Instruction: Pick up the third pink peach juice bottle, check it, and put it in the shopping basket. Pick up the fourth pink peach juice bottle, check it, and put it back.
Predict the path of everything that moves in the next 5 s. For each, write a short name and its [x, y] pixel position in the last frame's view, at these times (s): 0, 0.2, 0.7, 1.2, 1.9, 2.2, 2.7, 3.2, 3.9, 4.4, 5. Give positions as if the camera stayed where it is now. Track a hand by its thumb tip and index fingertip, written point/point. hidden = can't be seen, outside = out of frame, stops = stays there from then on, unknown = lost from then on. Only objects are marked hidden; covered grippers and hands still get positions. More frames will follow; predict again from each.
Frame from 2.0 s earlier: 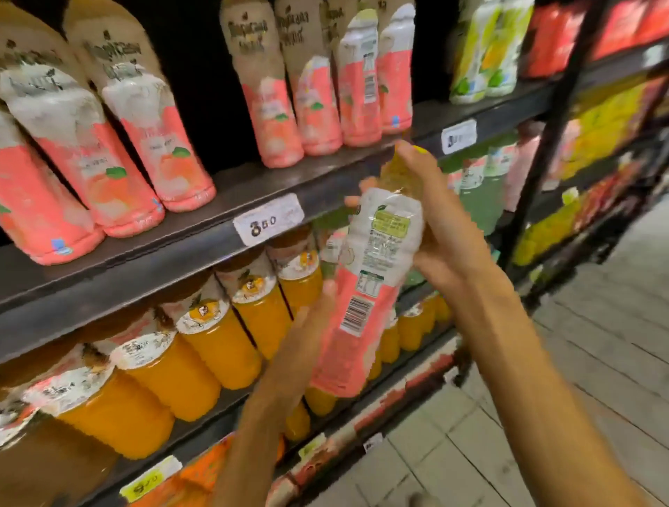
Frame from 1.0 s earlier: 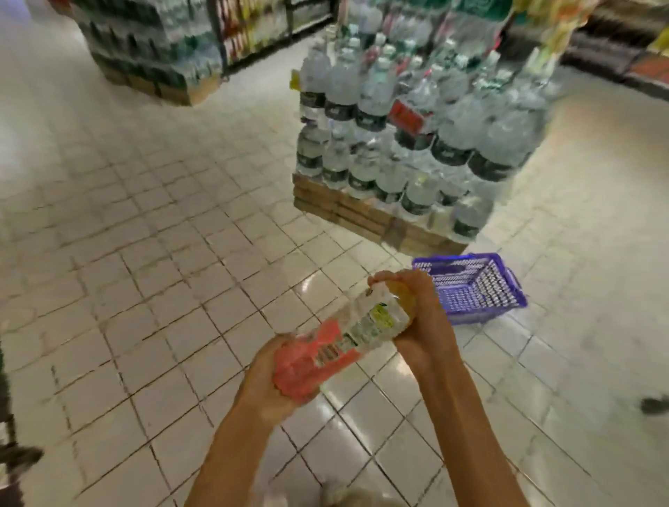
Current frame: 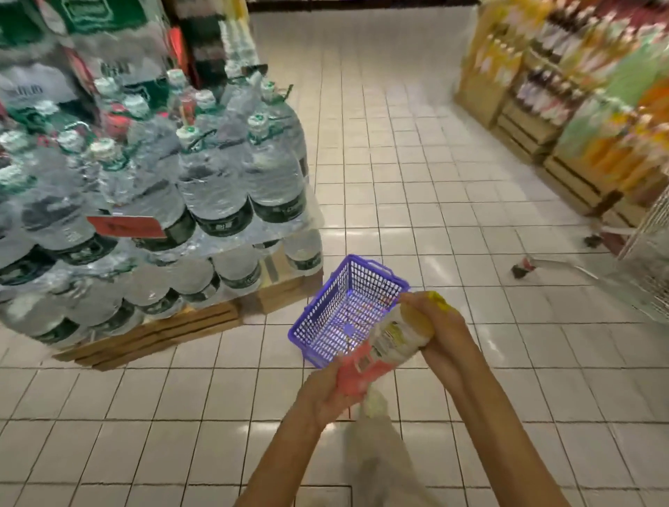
pink peach juice bottle: [387, 344] [379, 287] [356, 295] [351, 331] [348, 347] [348, 338] [348, 330] [348, 330] hidden hidden hidden
left hand: [364, 355]/[377, 352] [353, 296]/[358, 302] [346, 299]/[352, 297] [339, 337]/[342, 337] [340, 348]/[344, 351] [337, 339]/[341, 342] [337, 284]/[340, 286] [393, 299]/[395, 305] outside outside unknown
right hand: [404, 299]/[399, 298] [388, 253]/[387, 248] [358, 282]/[357, 270] [352, 320]/[352, 313] [343, 341]/[344, 333] [343, 337]/[344, 331] [386, 280]/[381, 281] [459, 331]/[454, 326] outside outside unknown

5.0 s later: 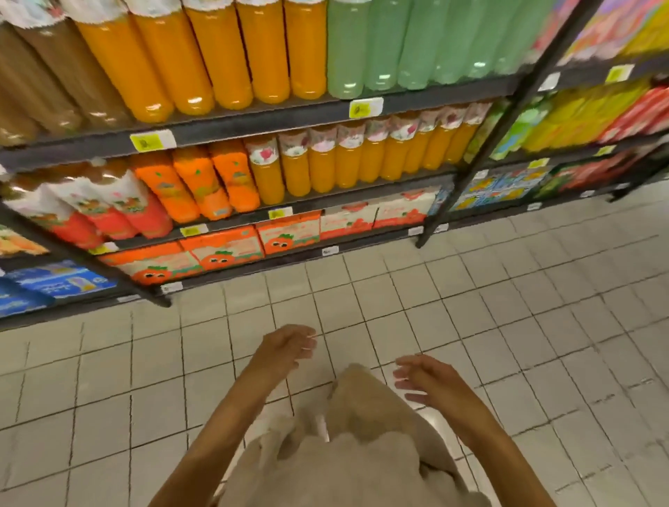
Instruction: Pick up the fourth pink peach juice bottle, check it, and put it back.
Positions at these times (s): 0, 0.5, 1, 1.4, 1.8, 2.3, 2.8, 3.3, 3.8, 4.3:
left hand: [303, 332]/[317, 330] [303, 234]/[318, 233] [305, 52]/[319, 51] outside outside outside outside outside outside outside
right hand: [407, 369]/[393, 365] [386, 227]/[377, 225] [386, 57]/[379, 53] outside outside outside outside outside outside outside

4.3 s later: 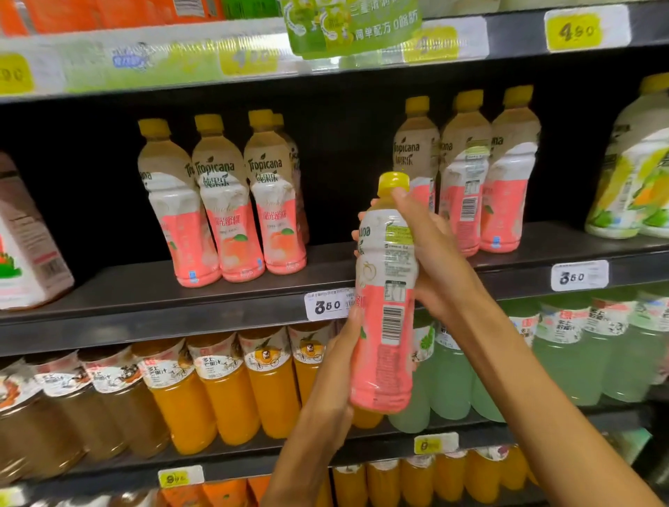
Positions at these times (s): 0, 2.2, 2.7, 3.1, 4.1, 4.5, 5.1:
pink peach juice bottle: [386, 295] [359, 297] [368, 298] [371, 287] [392, 234] [415, 236] [376, 205]
left hand: [366, 311]/[395, 313] [319, 313]/[385, 337] [340, 290]/[422, 317] [372, 293]/[432, 310] [408, 302]/[388, 255] [411, 303]/[398, 249] [392, 247]/[388, 230]
right hand: [388, 193]/[366, 209] [350, 170]/[332, 197] [351, 197]/[322, 221] [356, 199]/[336, 222] [387, 213]/[369, 170] [416, 235]/[406, 188] [366, 132]/[354, 123]

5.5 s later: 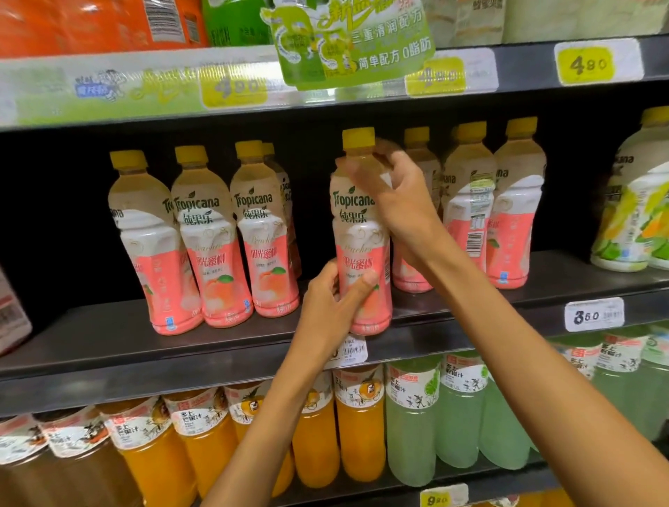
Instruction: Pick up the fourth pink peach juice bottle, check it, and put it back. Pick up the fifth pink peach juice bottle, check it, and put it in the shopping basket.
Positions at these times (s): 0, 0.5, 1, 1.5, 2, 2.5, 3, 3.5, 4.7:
pink peach juice bottle: [362, 232] [361, 227] [354, 223] [330, 224] [317, 224] stops
pink peach juice bottle: [420, 204] [420, 204] [420, 204] [420, 204] [420, 204] [420, 204] [405, 214] [428, 242] [563, 394]
left hand: [372, 274]/[369, 260] [379, 301]/[358, 251] [376, 291]/[342, 250] [348, 287]/[311, 255] [324, 300]/[306, 269] [391, 277]/[384, 247] [418, 266]/[394, 248] [432, 288]/[412, 261] [516, 385]/[575, 421]
right hand: [342, 166]/[347, 154] [358, 164]/[369, 185] [361, 174]/[351, 179] [338, 181]/[334, 158] [317, 176]/[316, 159] [411, 158]/[411, 168] [398, 177]/[423, 178] [450, 173]/[445, 150] [542, 265]/[511, 279]

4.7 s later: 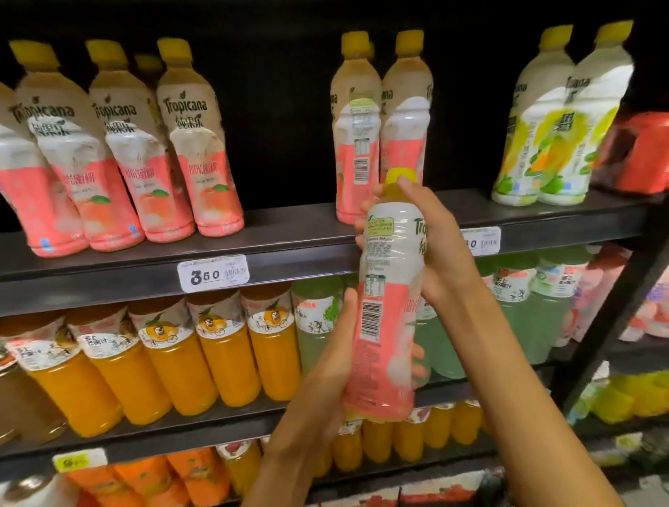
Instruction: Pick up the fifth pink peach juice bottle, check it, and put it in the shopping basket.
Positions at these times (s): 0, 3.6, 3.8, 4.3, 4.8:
pink peach juice bottle: [389, 298] [459, 406] [465, 401] [460, 373] [461, 381]
left hand: [356, 293]/[415, 328] [449, 427]/[458, 428] [451, 423]/[456, 417] [434, 388]/[450, 402] [422, 389]/[448, 398]
right hand: [392, 181]/[369, 197] [482, 309]/[453, 314] [495, 300]/[457, 300] [488, 294]/[450, 284] [488, 304]/[438, 282]

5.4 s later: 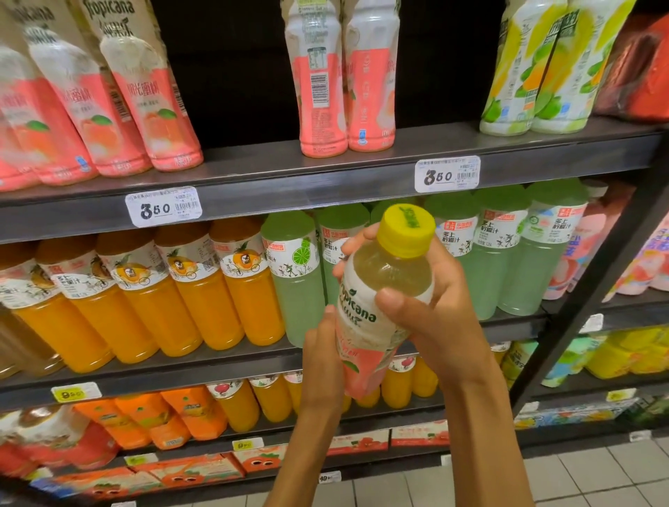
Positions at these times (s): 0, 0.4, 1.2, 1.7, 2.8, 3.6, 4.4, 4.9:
pink peach juice bottle: [379, 308] [370, 316] [375, 309] [379, 336] [394, 320] [383, 307] [384, 296] [396, 314]
left hand: [329, 306]/[359, 325] [329, 319]/[362, 314] [336, 311]/[373, 330] [350, 325]/[389, 344] [370, 321]/[396, 348] [368, 302]/[405, 330] [392, 333]/[377, 310] [385, 319]/[394, 338]
right hand: [366, 278]/[359, 229] [347, 295]/[335, 241] [413, 227]/[383, 227] [404, 220]/[377, 235] [443, 214]/[397, 222] [405, 192]/[374, 208] [407, 183]/[382, 206] [435, 196]/[403, 218]

